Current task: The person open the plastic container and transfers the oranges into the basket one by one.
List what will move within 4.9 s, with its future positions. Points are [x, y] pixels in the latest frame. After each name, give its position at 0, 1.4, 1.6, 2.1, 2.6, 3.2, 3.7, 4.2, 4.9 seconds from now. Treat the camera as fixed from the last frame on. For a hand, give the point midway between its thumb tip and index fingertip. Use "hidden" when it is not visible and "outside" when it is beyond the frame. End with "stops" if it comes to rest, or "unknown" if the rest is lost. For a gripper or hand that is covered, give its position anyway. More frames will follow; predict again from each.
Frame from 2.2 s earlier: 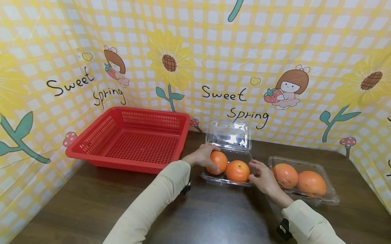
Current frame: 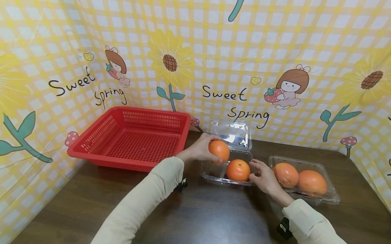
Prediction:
orange: [218, 152] [186, 122] [182, 120] [173, 120] [168, 124] [163, 130] [162, 133] [167, 142] [167, 142]
left hand: [214, 150] [182, 118] [177, 116] [169, 118] [165, 123] [161, 127] [160, 128] [159, 122] [171, 104]

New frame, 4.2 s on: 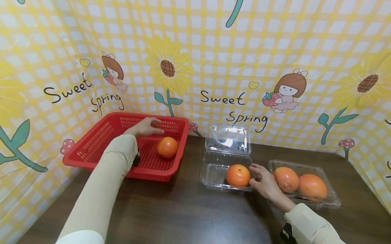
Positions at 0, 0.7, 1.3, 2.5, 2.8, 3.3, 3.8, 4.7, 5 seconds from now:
left hand: [157, 127] [169, 109] [193, 122] [233, 150] [234, 158] [232, 167] [231, 167] [232, 171] [232, 171]

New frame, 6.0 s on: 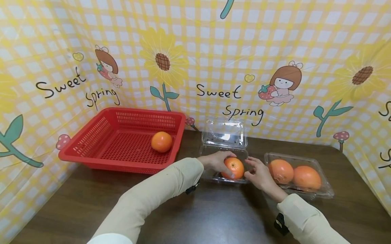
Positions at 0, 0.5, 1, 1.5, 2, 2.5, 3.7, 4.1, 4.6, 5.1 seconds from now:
orange: [233, 169] [231, 169] [230, 168] [230, 163] [229, 157] [225, 151] [183, 130] [176, 127] [163, 124] [154, 120]
left hand: [228, 166] [226, 166] [227, 167] [226, 160] [226, 153] [221, 147] [180, 127] [172, 125] [162, 121] [150, 116]

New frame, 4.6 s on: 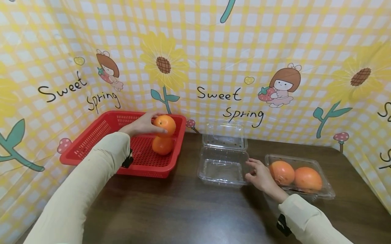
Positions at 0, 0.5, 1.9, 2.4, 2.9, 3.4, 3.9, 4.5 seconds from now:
orange: [164, 126] [155, 122] [145, 132] [146, 133] [145, 143] stops
left hand: [163, 123] [151, 119] [142, 128] [143, 130] [142, 128] [143, 123] [143, 116] [140, 110]

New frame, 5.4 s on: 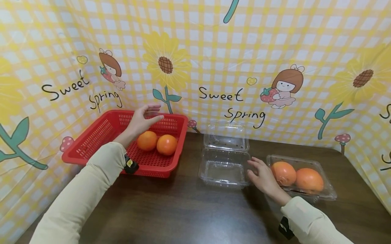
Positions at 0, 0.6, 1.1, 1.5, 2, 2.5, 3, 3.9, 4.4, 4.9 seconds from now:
left hand: [156, 111] [168, 118] [185, 127] [201, 138] [222, 149] [241, 158] [259, 170] [277, 181] stops
right hand: [241, 165] [242, 162] [252, 155] [264, 154] [277, 155] [289, 159] [302, 170] [316, 182] [315, 186] [316, 186]

